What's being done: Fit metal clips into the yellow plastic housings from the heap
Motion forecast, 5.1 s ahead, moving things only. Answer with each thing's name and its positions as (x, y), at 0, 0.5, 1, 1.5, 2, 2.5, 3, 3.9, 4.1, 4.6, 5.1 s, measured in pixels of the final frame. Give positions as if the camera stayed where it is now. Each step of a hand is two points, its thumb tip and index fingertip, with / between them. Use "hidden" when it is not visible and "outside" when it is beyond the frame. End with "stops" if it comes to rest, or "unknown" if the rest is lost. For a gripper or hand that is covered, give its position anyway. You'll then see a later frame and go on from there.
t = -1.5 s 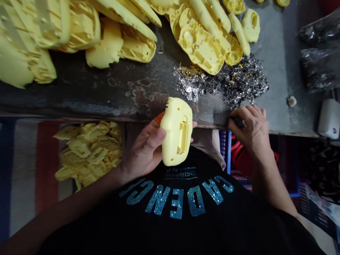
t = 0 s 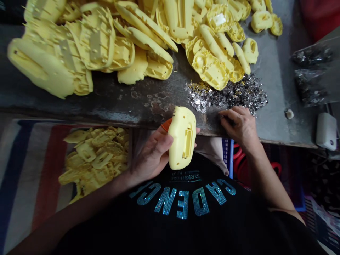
yellow plastic housing: (182, 138) (179, 123) (171, 109) (162, 101) stops
small metal clip: hidden hidden hidden (216, 121) (222, 120) (218, 120) (214, 121) (211, 135) (211, 139) (211, 153) (212, 170)
left hand: (171, 133)/(187, 120) (177, 130)/(175, 101) (178, 125)/(169, 94) (217, 127)/(218, 116) (222, 121)/(219, 121) (220, 122)/(214, 119) (210, 123)/(210, 123) (210, 140)/(207, 124) (209, 143)/(209, 130) (207, 172)/(217, 171) (204, 167)/(209, 169)
right hand: (222, 117)/(217, 117) (220, 119)/(214, 116) (222, 118)/(214, 115) (216, 122)/(214, 102) (218, 125)/(213, 119) (220, 120)/(218, 123) (218, 121)/(218, 127) (208, 139)/(213, 145) (209, 146)/(212, 148) (202, 170)/(214, 166) (214, 173)/(218, 179)

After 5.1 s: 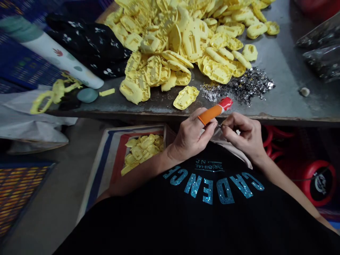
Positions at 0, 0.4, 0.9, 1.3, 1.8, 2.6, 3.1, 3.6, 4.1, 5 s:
yellow plastic housing: (186, 98) (186, 98) (186, 98) (184, 95) (202, 109) (205, 101) (205, 126) (201, 119) (198, 112) (204, 117)
small metal clip: (220, 126) (208, 129) hidden hidden hidden hidden hidden hidden hidden hidden
small metal clip: hidden hidden hidden hidden hidden hidden hidden hidden (232, 102) (228, 109)
left hand: (214, 124)/(217, 124) (204, 133)/(204, 129) (148, 131)/(147, 132) (158, 111)/(163, 110) (196, 97)/(201, 99) (199, 102)/(199, 99) (200, 120)/(212, 127) unknown
right hand: (222, 129)/(227, 134) (212, 134)/(215, 137) (206, 112)/(203, 113) (192, 99)/(188, 102) (213, 109)/(210, 114) (214, 113)/(213, 108) (209, 121)/(206, 125) (231, 95)/(230, 96) (232, 101)/(233, 102) (229, 110)/(228, 111)

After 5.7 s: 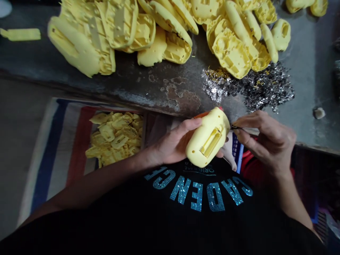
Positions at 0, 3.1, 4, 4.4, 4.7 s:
yellow plastic housing: (208, 137) (195, 148) (189, 128) (185, 128) (188, 127)
left hand: (204, 113)/(224, 113) (187, 166)/(213, 131) (172, 118)/(196, 111) (166, 119)/(191, 108) (174, 117)/(196, 105)
right hand: (232, 131)/(232, 129) (215, 106)/(223, 107) (222, 102)/(218, 103) (221, 109)/(219, 111) (218, 104)/(215, 106)

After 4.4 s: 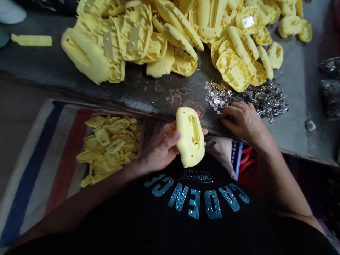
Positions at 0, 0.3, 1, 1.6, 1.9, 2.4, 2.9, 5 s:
yellow plastic housing: (190, 137) (193, 136) (193, 135) (193, 136) (197, 138) (201, 143) (205, 151) hidden
small metal clip: hidden hidden hidden hidden hidden (232, 137) (220, 130) (220, 140)
left hand: (174, 128)/(196, 117) (182, 128)/(200, 115) (180, 127)/(199, 116) (180, 128)/(198, 116) (185, 129)/(204, 123) (198, 131)/(218, 128) (207, 133)/(227, 132) unknown
right hand: (222, 119)/(220, 120) (219, 114)/(216, 116) (221, 117)/(219, 118) (226, 128)/(226, 130) (228, 133)/(228, 135) (230, 137)/(232, 139) (222, 130)/(223, 134) (219, 137)/(223, 144)

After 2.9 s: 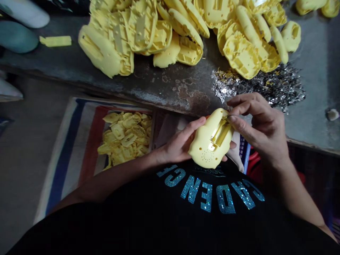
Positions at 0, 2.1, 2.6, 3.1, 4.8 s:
yellow plastic housing: (211, 139) hidden (213, 132) (226, 139) hidden
yellow plastic housing: (242, 55) (242, 55) (242, 55) (242, 55) (238, 61)
small metal clip: (227, 117) (226, 127) (228, 126) hidden hidden
right hand: (229, 116)/(230, 121) (225, 125)/(230, 132) (230, 125)/(232, 130) (224, 137)/(228, 110) (237, 74)/(250, 60)

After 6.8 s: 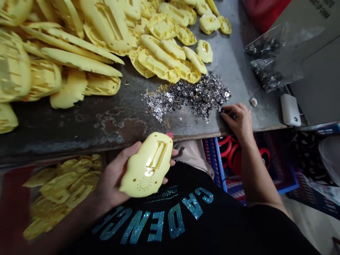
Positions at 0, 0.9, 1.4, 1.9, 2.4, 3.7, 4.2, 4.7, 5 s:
yellow plastic housing: (148, 166) (153, 165) (144, 183) (118, 198) (134, 193) (143, 192) (124, 167) (112, 150) (103, 164)
small metal clip: (222, 110) (220, 119) (178, 148) (177, 151) hidden hidden (172, 160) (167, 152) hidden
left hand: (142, 140)/(166, 140) (152, 139)/(174, 140) (162, 145)/(184, 150) (157, 149)/(180, 157) (163, 161)/(177, 141) (168, 173)/(181, 153) unknown
right hand: (223, 112)/(221, 110) (223, 122)/(221, 123) (186, 151)/(173, 153) (185, 154)/(174, 157) (178, 160)/(178, 147) (176, 165)/(183, 149) (164, 163)/(174, 154) (176, 168)/(177, 159) (191, 149)/(188, 151)

